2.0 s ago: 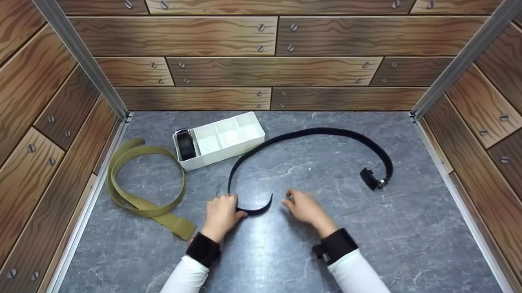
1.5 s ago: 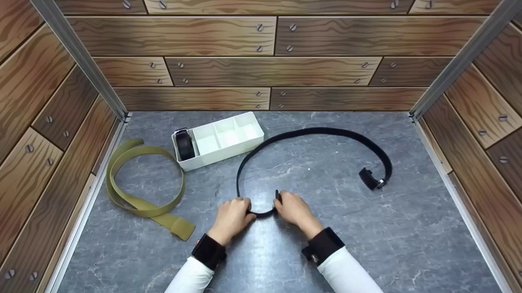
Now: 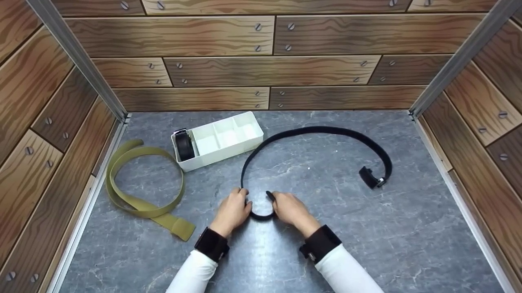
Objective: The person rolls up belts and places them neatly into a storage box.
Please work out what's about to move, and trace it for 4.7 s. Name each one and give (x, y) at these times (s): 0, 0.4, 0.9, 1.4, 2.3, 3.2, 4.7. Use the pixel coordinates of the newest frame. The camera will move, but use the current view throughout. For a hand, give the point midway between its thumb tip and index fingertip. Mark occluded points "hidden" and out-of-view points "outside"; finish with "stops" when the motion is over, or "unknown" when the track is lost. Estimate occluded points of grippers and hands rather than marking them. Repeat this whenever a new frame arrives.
black belt with metal buckle: (298, 131) (293, 132) (291, 133) (288, 137) (287, 137) (287, 137) (285, 143)
right hand: (280, 204) (271, 203) (275, 213) (273, 204) (266, 205) (269, 199) (270, 208)

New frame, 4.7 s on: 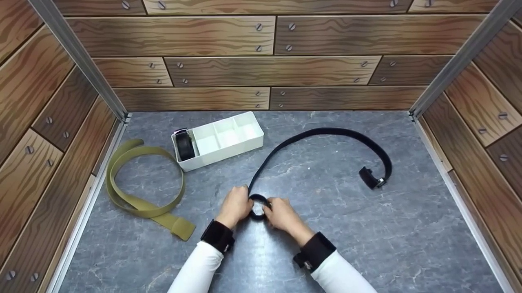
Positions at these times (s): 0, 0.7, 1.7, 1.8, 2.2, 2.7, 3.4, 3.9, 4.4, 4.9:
black belt with metal buckle: (285, 143) (285, 149) (285, 156) (284, 158) (286, 168) (284, 162) (282, 158) (279, 159) stops
right hand: (270, 208) (270, 203) (267, 194) (265, 194) (267, 197) (266, 193) (271, 204) (270, 202) (268, 202) (273, 211)

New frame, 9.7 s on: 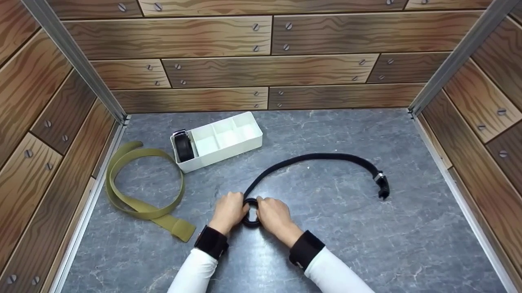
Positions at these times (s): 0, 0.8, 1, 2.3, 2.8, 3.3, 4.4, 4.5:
black belt with metal buckle: (271, 169) (271, 170) (270, 171) (269, 177) (267, 176) (266, 178) (262, 186) (262, 186)
left hand: (252, 207) (254, 206) (255, 206) (259, 204) stops
right hand: (267, 208) (270, 209) (272, 207) (272, 199) (272, 203) (271, 203) (271, 201) (270, 198)

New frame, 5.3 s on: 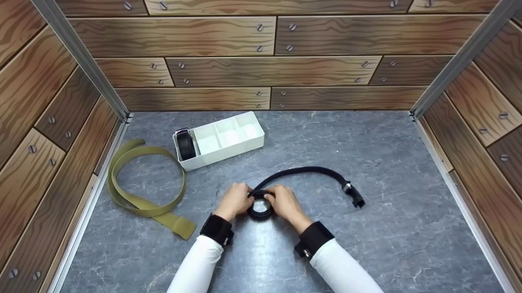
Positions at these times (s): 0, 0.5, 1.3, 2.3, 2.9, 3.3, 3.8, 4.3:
right hand: (272, 195) (276, 198) (277, 202) (278, 206) (279, 204) (276, 202) stops

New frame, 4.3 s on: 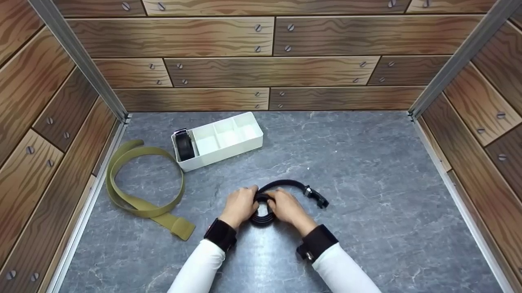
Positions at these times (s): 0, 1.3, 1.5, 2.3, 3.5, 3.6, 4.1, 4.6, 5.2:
left hand: (263, 202) (262, 202) (261, 203) (261, 205) (265, 207) (266, 207) (267, 207) (271, 190) (269, 195)
right hand: (274, 199) (273, 201) (272, 201) (275, 206) (281, 209) (280, 208) (281, 210) (283, 189) (279, 187)

